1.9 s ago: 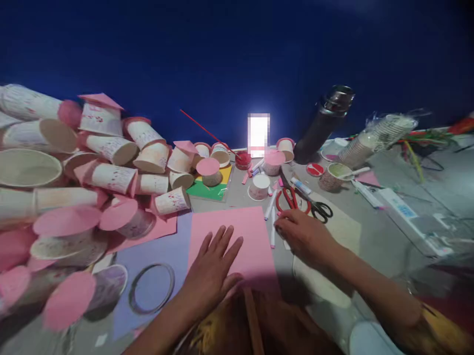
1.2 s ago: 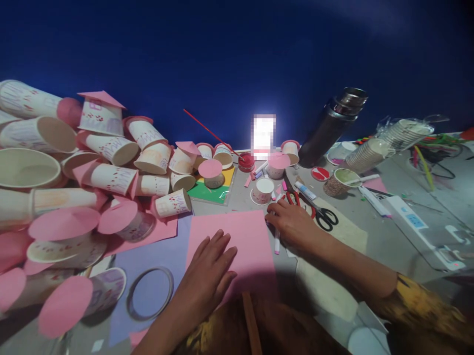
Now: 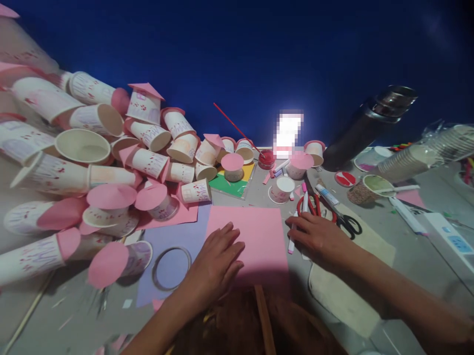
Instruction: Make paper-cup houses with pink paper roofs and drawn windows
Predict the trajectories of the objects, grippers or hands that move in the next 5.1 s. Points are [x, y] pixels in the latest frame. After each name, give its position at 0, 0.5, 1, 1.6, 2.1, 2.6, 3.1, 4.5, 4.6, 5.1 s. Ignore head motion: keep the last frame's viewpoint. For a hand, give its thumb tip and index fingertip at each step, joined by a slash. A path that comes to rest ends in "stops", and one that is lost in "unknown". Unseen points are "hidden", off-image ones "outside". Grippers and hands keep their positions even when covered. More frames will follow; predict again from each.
thin gray ring: [172, 268] [175, 266] [177, 265] [173, 264] [230, 229] [225, 226] [220, 221] [219, 224] stops
white marker with pink end: [292, 242] [292, 242] [292, 242] [282, 232] [284, 201] [240, 205] [222, 204] [222, 208] [222, 208] [165, 199]
left hand: [240, 260]/[244, 247] [197, 255]/[208, 239] [176, 273]/[183, 247] [177, 278]/[181, 239] [225, 245]/[240, 222] [222, 243]/[229, 239] [217, 242]/[225, 236] [220, 252]/[231, 243] [220, 252]/[230, 243] [227, 258]/[230, 248]
right hand: [296, 237]/[291, 239] [306, 222]/[292, 216] [302, 221]/[294, 223] [295, 230]/[287, 230] [288, 208]/[288, 206] [260, 212]/[255, 207] [253, 216]/[247, 209] [255, 217]/[249, 211] [255, 216]/[250, 211] [217, 197]/[224, 202]

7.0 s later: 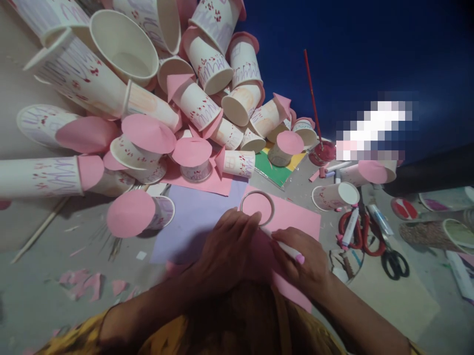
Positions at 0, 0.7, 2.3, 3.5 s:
pink paper sheet: [273, 242] [273, 242] [273, 242] [274, 252]
thin gray ring: [257, 208] [257, 209] [257, 212] [214, 220]
white marker with pink end: [284, 247] [308, 231] [293, 179] [325, 235]
left hand: [249, 240]/[265, 219] [255, 246]/[264, 222] [250, 245]/[256, 227] [252, 257]/[234, 227]
right hand: [276, 244]/[271, 243] [292, 226]/[285, 228] [280, 180]/[284, 190] [313, 241]/[312, 230]

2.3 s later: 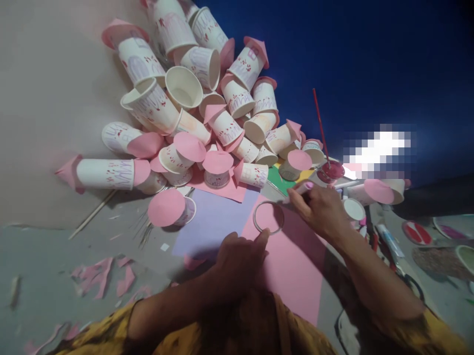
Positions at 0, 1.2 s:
thin gray ring: [268, 218] [232, 220]
white marker with pink end: [301, 190] [331, 246]
left hand: [259, 249]/[265, 233] [263, 256]/[246, 229]
right hand: [290, 190]/[293, 200] [319, 251]/[319, 239]

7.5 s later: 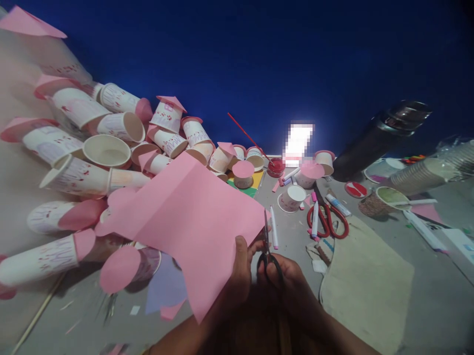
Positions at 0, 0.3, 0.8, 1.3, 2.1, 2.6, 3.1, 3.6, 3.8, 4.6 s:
black-handled scissors: [267, 252] [266, 252] [266, 252] [266, 252] [267, 254] [269, 255] [271, 258] [271, 262] stops
right hand: [261, 263]/[266, 281] [261, 261]/[266, 282] [259, 265]/[269, 282] [262, 266]/[273, 285] [268, 265]/[270, 285] [262, 263]/[269, 281] [267, 270]/[278, 287] [265, 277]/[278, 291] [265, 274]/[276, 290] [268, 277]/[279, 295]

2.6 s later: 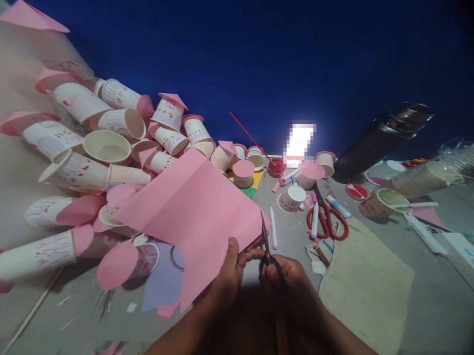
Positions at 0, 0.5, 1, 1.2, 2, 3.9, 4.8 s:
pink paper sheet: [195, 213] [195, 213] [195, 216] [196, 217] [198, 218] hidden [207, 223]
black-handled scissors: [267, 254] [270, 258] [269, 262] [269, 262] [269, 264] [267, 267] [268, 270]
left hand: [236, 233]/[265, 252] [234, 236]/[265, 255] [232, 242]/[260, 255] [233, 242]/[261, 253] [229, 246]/[259, 261] unknown
right hand: [261, 263]/[267, 281] [266, 269]/[276, 288] [263, 276]/[276, 291] [264, 274]/[274, 290] [266, 277]/[278, 295] [271, 281]/[275, 301] [267, 284]/[278, 304]

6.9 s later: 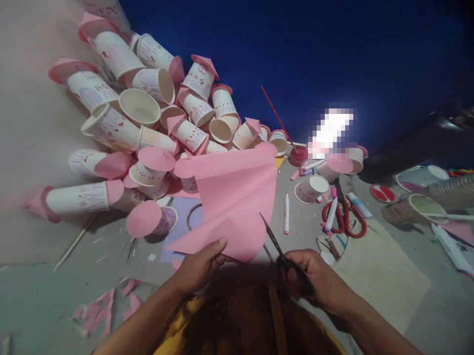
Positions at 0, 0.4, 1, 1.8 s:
pink paper sheet: [233, 201] [235, 204] [240, 209] [241, 210]
left hand: [232, 255]/[228, 257] [223, 236]/[233, 245] [222, 241]/[230, 254] [215, 232]/[228, 233]
right hand: [282, 270]/[291, 286] [276, 275]/[294, 289] [279, 278]/[294, 288] [279, 284]/[300, 288]

